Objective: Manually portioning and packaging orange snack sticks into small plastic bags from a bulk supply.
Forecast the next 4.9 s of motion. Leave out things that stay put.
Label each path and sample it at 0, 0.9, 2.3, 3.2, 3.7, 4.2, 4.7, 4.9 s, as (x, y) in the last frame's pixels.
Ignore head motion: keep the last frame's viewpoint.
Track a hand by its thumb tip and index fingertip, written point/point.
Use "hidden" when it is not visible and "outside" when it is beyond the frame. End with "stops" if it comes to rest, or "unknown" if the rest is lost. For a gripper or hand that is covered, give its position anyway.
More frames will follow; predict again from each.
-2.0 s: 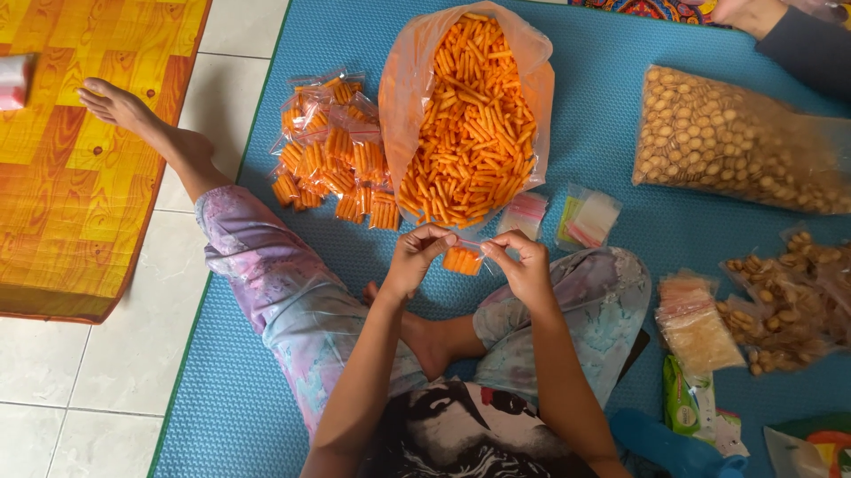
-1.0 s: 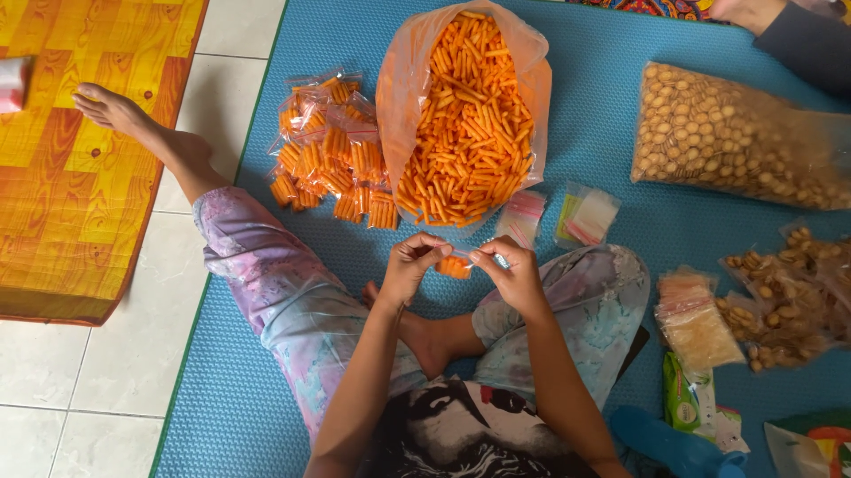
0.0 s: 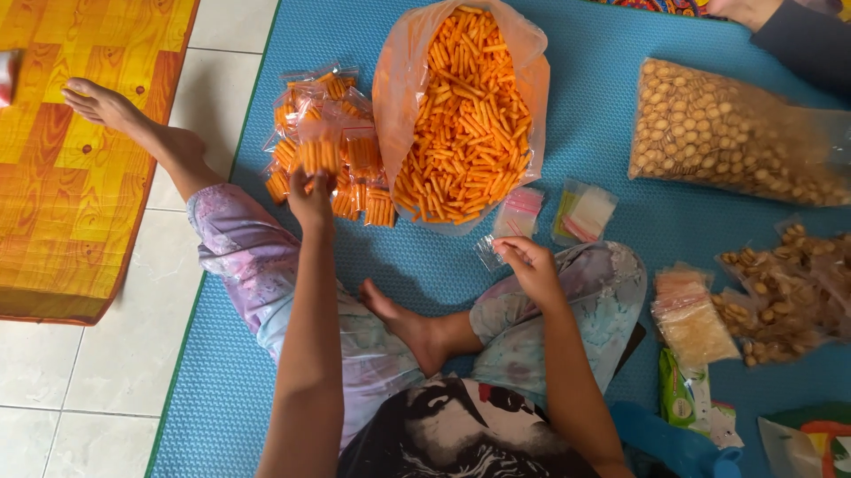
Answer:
small filled zip bag of orange sticks: (315, 153) (334, 141) stops
small clear zip bag: hidden (517, 211) (467, 227) (478, 218) (472, 223) (456, 201) (432, 188) (445, 192)
left hand: (319, 166)/(305, 162) (431, 240)/(426, 227) (463, 234)/(463, 236) (476, 240)/(476, 183) (480, 239)/(471, 197) (470, 213)/(461, 190) (412, 172)/(448, 174) (435, 173)/(460, 177)
right hand: (498, 247)/(491, 240) (515, 227)/(525, 218) (472, 234)/(474, 232) (477, 211)/(471, 202) (479, 218)/(465, 210) (477, 182)/(471, 178) (483, 151)/(482, 147) (469, 147)/(473, 135)

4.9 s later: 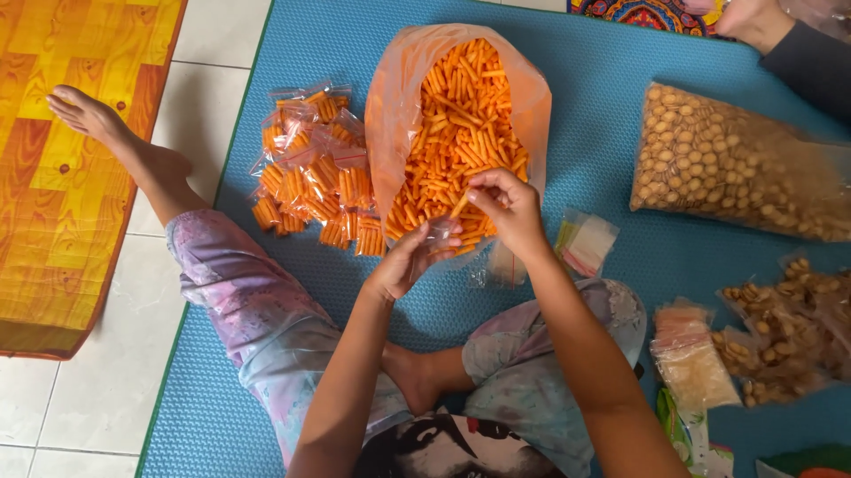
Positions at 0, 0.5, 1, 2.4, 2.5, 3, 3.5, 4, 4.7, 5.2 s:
small clear zip bag: (439, 239) (456, 241) (435, 240) (441, 250) (441, 250) (443, 254) (405, 254) (409, 247) (429, 250) (431, 250)
orange snack stick: (460, 203) (452, 247) (434, 257) (441, 267) (443, 268) (446, 269) (413, 270) (416, 262) (432, 266) hidden
orange snack stick: hidden hidden hidden (436, 246) (436, 253) (440, 268) (407, 269) (409, 261) (425, 265) hidden
orange snack stick: hidden hidden hidden hidden hidden hidden hidden hidden (425, 224) (424, 261)
left hand: (428, 221)/(455, 221) (447, 219)/(469, 227) (424, 216)/(443, 209) (428, 210)/(457, 224) (430, 207)/(460, 220) (431, 215)/(453, 231) (380, 221)/(421, 221) (384, 214)/(424, 215) (409, 217)/(437, 226) (410, 214)/(433, 224)
right hand: (465, 193)/(469, 180) (459, 210)/(457, 225) (469, 189)/(461, 198) (439, 214)/(439, 216) (445, 211)/(439, 219) (431, 225)/(435, 250) (444, 194)/(441, 186) (443, 200)/(446, 200) (425, 209)/(424, 202) (416, 214)/(421, 240)

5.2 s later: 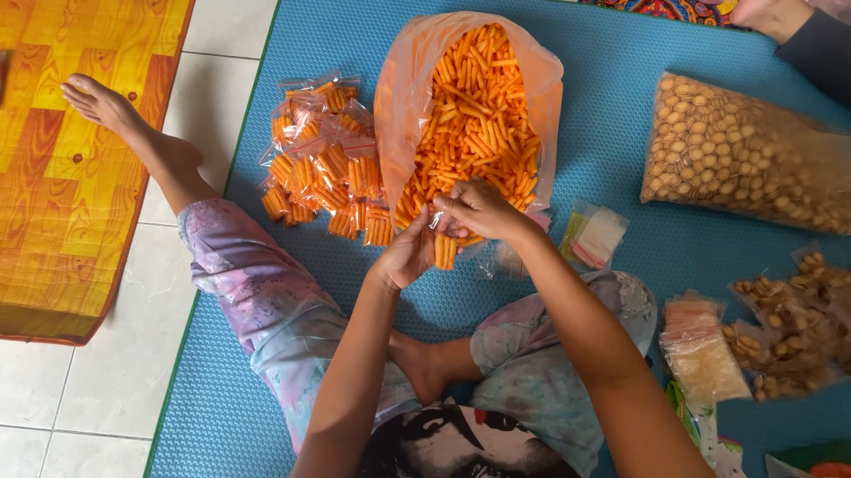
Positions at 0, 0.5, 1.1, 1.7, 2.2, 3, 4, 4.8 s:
small clear zip bag: (445, 239) (423, 234) (418, 236) (450, 255) (423, 266) (409, 219) (436, 202) (468, 223)
orange snack stick: (439, 250) (416, 246) (413, 248) hidden hidden hidden hidden hidden
orange snack stick: hidden hidden (454, 214) (448, 236) (409, 271) (392, 224) (423, 204) (455, 223)
left hand: (425, 202)/(448, 213) (397, 198)/(413, 216) (396, 203)/(419, 214) (445, 219)/(472, 238) (413, 239)/(446, 247) (388, 185)/(418, 200) (416, 165)/(455, 177) (458, 186)/(489, 202)
right hand: (431, 202)/(435, 228) (467, 205)/(467, 202) (463, 210)/(464, 204) (459, 224)/(461, 215) (528, 272)/(506, 254) (494, 222)/(492, 220) (508, 203)/(507, 189) (493, 171)/(489, 163)

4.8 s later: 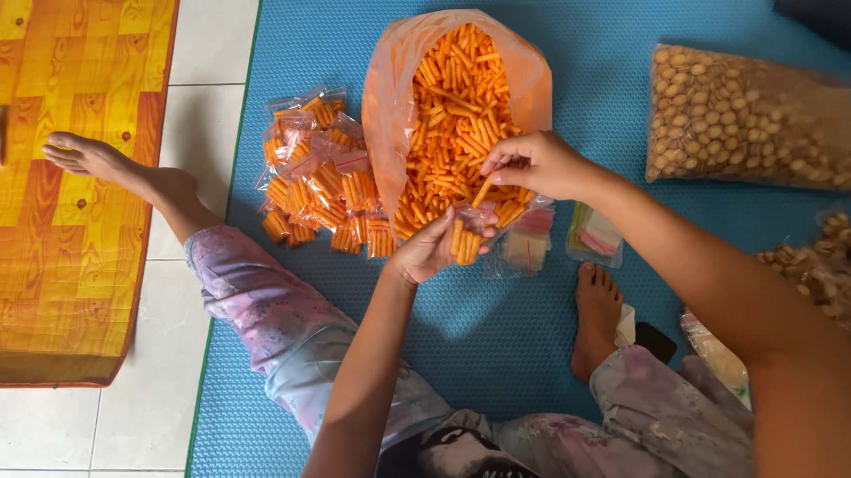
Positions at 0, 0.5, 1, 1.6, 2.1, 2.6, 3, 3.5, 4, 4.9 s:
small clear zip bag: (469, 236) (476, 230) (476, 229) (478, 230) (470, 232) (447, 225) (450, 230) (466, 234) stops
orange snack stick: (483, 191) (465, 234) (459, 235) hidden hidden hidden hidden hidden hidden hidden
orange snack stick: hidden hidden hidden hidden hidden hidden (465, 170) (455, 220) (453, 234) (451, 248)
left hand: (455, 201)/(488, 212) (454, 193)/(496, 202) (452, 194)/(499, 204) (455, 194)/(500, 204) (450, 195)/(490, 206) (424, 187)/(463, 194) (430, 194)/(465, 200) (452, 198)/(484, 208) (451, 200)/(485, 210) (443, 195)/(482, 201)
right hand: (489, 182)/(484, 173) (469, 193)/(472, 205) (459, 178)/(453, 181) (469, 165)/(464, 182) (476, 164)/(468, 193) (494, 210)/(500, 205) (475, 163)/(475, 154) (460, 204)/(466, 199) (457, 211)/(461, 209) (446, 222)/(449, 220)

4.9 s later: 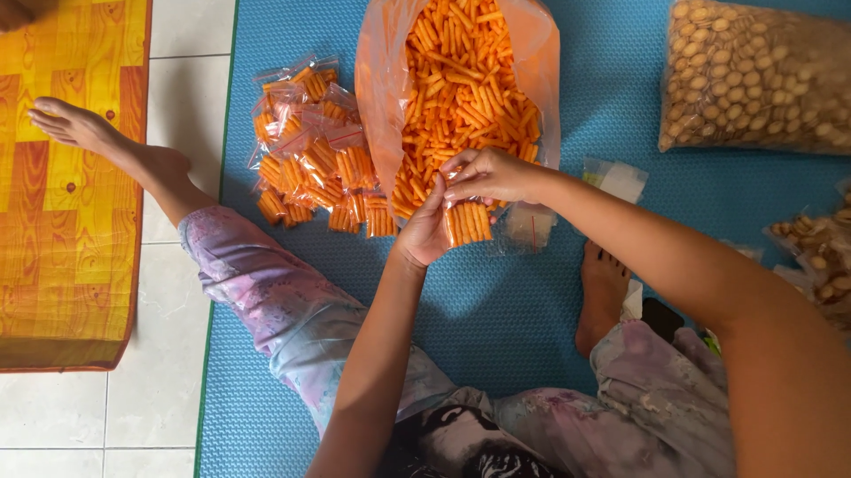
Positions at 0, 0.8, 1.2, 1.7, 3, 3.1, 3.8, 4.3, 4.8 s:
small clear zip bag: (465, 214) (435, 209) (444, 216) (461, 223) (465, 218) (465, 218) (444, 213) (447, 211) (455, 216)
orange snack stick: hidden hidden (464, 150) (466, 178) (462, 215) (462, 217) hidden hidden hidden
left hand: (441, 171)/(483, 177) (405, 175)/(450, 177) (420, 179)/(463, 186) (441, 183)/(486, 196) (441, 178)/(484, 187) (439, 176)/(486, 186) (415, 179)/(457, 183) (418, 177)/(464, 181) (430, 181)/(475, 189)
right hand: (445, 201)/(449, 198) (484, 207)/(484, 200) (474, 140)/(473, 135) (466, 163)/(464, 155) (454, 172)/(457, 181) (455, 177)/(461, 189) (458, 165)/(468, 170) (492, 181)/(493, 183) (454, 132)/(454, 123)

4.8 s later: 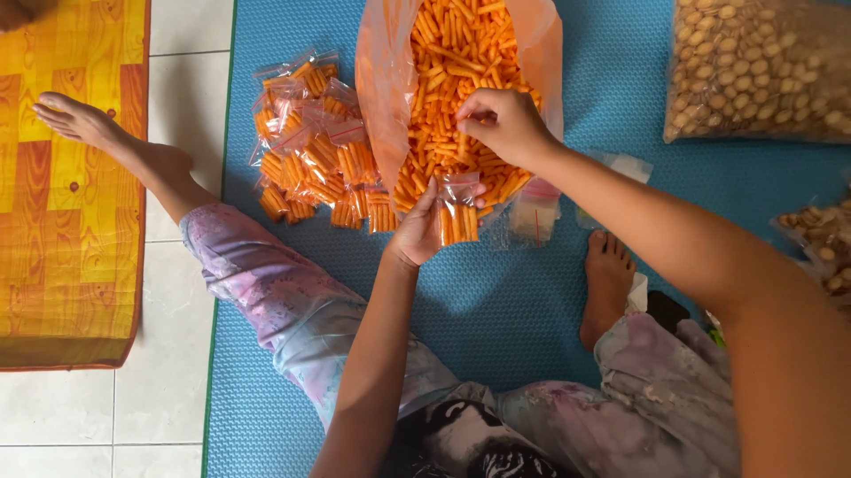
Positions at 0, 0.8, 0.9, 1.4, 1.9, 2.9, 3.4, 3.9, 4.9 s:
orange snack stick: (463, 143) (460, 190) (460, 195) hidden hidden hidden hidden hidden hidden
orange snack stick: hidden hidden hidden hidden hidden hidden (469, 164) (465, 174) (464, 211)
left hand: (434, 176)/(478, 183) (448, 172)/(484, 175) (448, 171)/(484, 176) (435, 170)/(480, 173) (431, 172)/(474, 177) (412, 180)/(460, 182) (438, 179)/(483, 188) (437, 178)/(483, 185) (435, 173)/(481, 181)
right hand: (457, 125)/(457, 116) (459, 187)/(453, 178) (459, 186)/(453, 179) (445, 170)/(452, 182) (438, 176)/(453, 199) (510, 171)/(512, 174) (469, 152)/(470, 140) (464, 154)/(463, 146) (449, 192)/(459, 205)

